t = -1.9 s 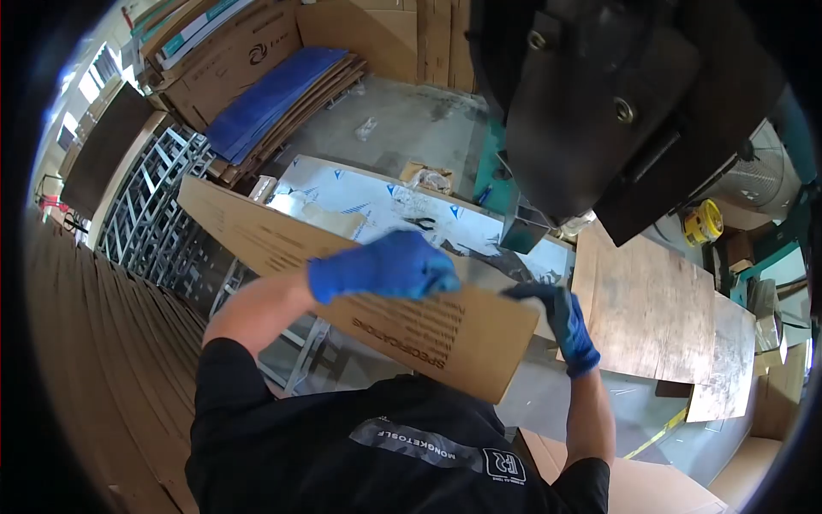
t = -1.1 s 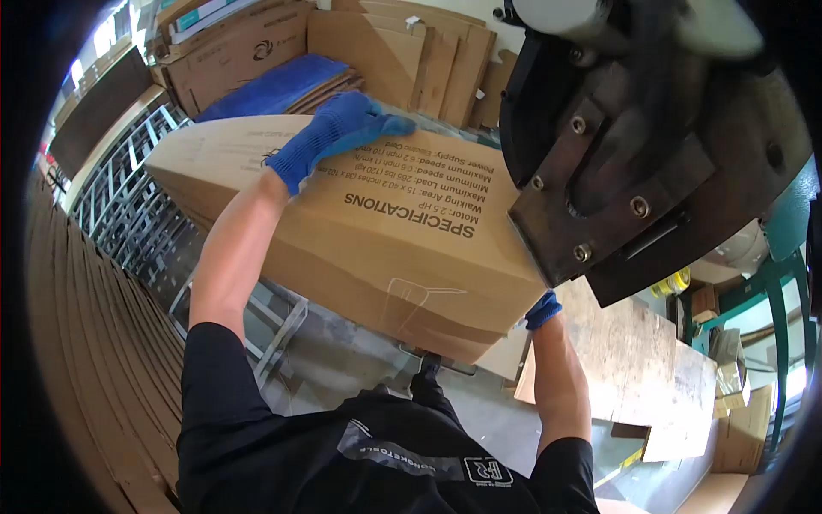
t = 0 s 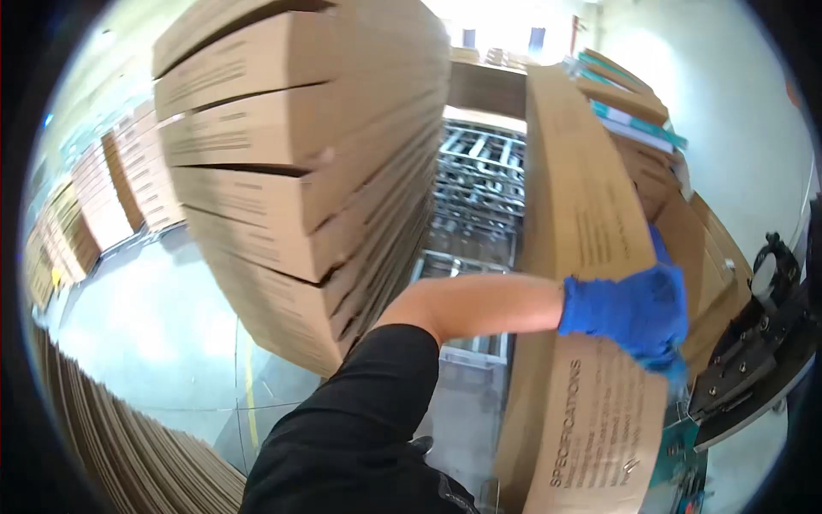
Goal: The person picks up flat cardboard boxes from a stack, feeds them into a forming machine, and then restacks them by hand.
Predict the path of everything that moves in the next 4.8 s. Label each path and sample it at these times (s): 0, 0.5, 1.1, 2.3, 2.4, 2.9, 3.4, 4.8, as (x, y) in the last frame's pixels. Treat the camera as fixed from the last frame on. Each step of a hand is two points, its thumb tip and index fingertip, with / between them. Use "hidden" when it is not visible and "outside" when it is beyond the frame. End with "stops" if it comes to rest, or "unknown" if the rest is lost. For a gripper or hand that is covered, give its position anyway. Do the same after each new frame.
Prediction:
long printed cardboard box: (584, 263) outside outside outside outside outside hidden outside

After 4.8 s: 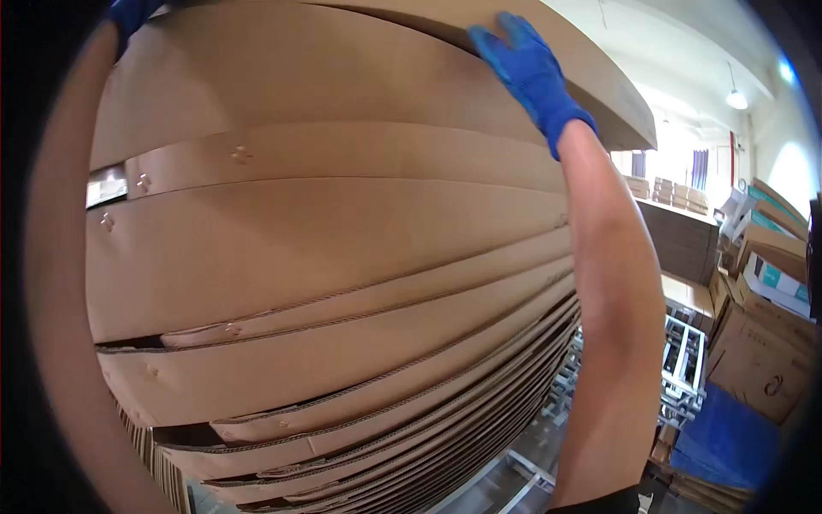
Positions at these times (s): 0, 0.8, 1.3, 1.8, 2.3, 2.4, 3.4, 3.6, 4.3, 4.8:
long printed cardboard box: (456, 23) (402, 83) (316, 68) (202, 69) hidden hidden hidden hidden hidden hidden
right hand: (477, 39)/(508, 16) (478, 72)/(501, 68) unknown

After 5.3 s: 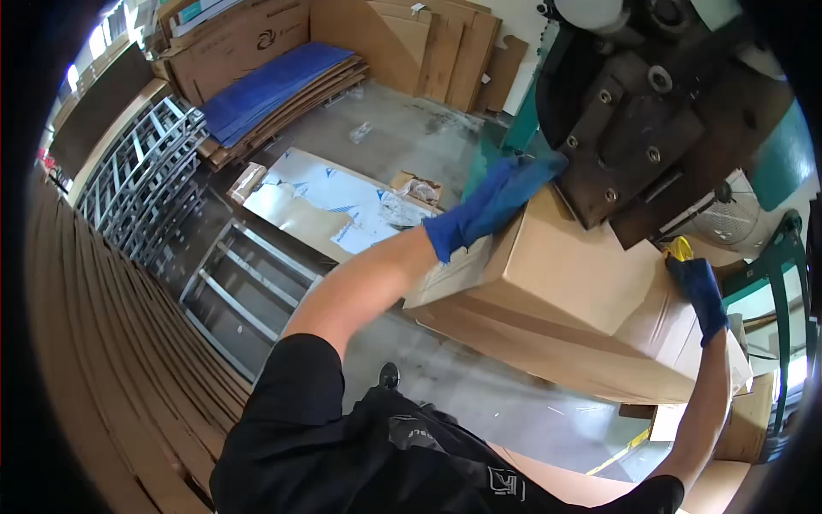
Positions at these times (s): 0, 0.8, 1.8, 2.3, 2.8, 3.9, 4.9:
long printed cardboard box: (565, 302) (584, 302) (554, 301) (531, 350) (646, 417) (427, 262) (434, 223)
left hand: (542, 176)/(551, 173) (506, 228)/(515, 227) (460, 187)/(487, 199) (456, 206)/(484, 189) (502, 343)/(514, 324) (474, 217)/(468, 221) (492, 147)/(456, 154)
right hand: (670, 270)/(674, 280) (677, 280)/(678, 287) (641, 236)/(657, 247) (577, 329)/(593, 343) (557, 452)/(576, 434) (537, 293)/(537, 270) (550, 267)/(553, 253)

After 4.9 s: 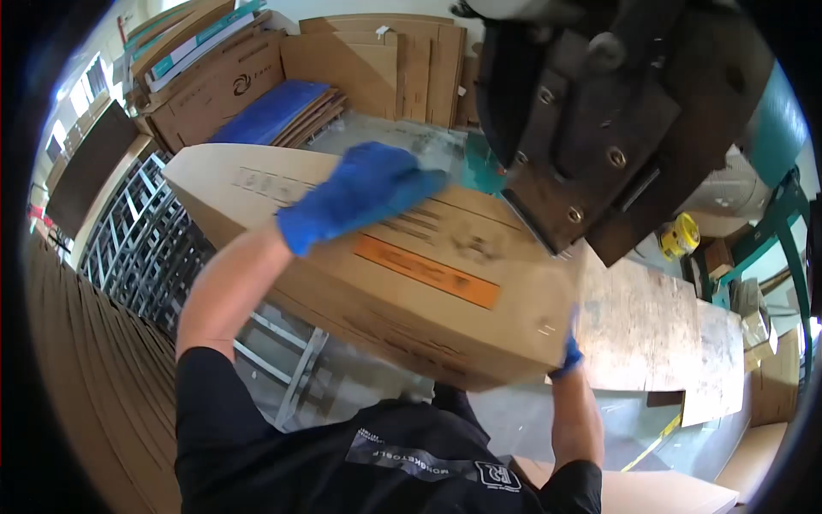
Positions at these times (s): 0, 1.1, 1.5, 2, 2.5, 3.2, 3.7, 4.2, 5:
long printed cardboard box: (392, 270) (537, 224) (541, 355) (544, 352) (554, 322) (571, 309) (574, 313) (553, 378) (408, 318)
left hand: (438, 178)/(408, 191) (241, 243)/(248, 234) (467, 295)/(443, 250) (435, 311)/(434, 310) (494, 212)/(507, 219) (490, 225)/(499, 212) (440, 258)/(460, 256) (558, 417)/(603, 353) (507, 357)/(501, 334)

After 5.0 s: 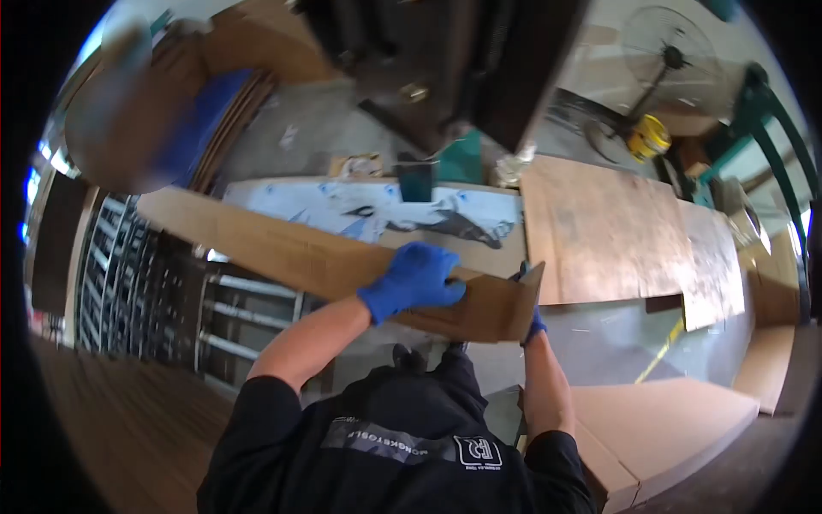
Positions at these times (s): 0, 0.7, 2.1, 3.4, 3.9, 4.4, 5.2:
long printed cardboard box: (353, 270) (295, 283) (329, 233) hidden hidden hidden hidden
left hand: (457, 288)/(447, 264) (392, 262)/(383, 256) (322, 121)/(289, 141) unknown
right hand: (548, 270)/(533, 282) (455, 231)/(435, 259) (485, 201)/(485, 183) unknown

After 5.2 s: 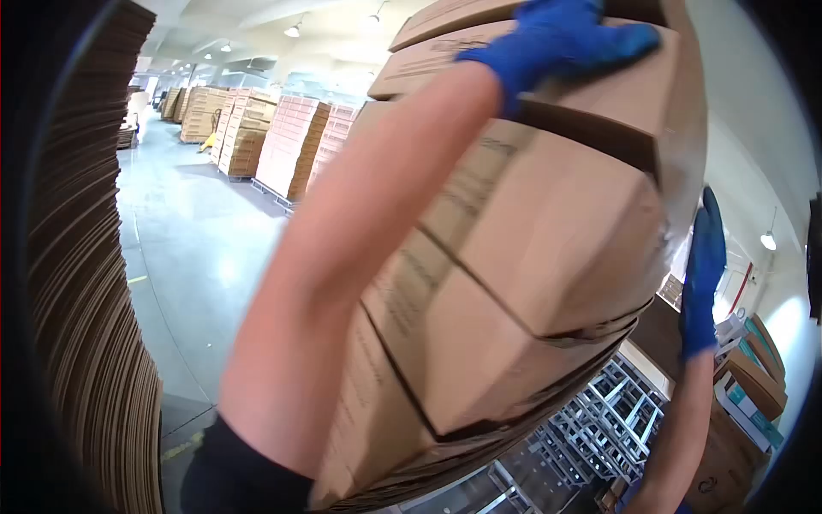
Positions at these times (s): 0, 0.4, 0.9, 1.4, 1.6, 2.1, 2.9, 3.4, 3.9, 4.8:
left hand: (646, 28)/outside (744, 63)/outside unknown
right hand: (700, 211)/(707, 190) (577, 442)/(613, 406) unknown

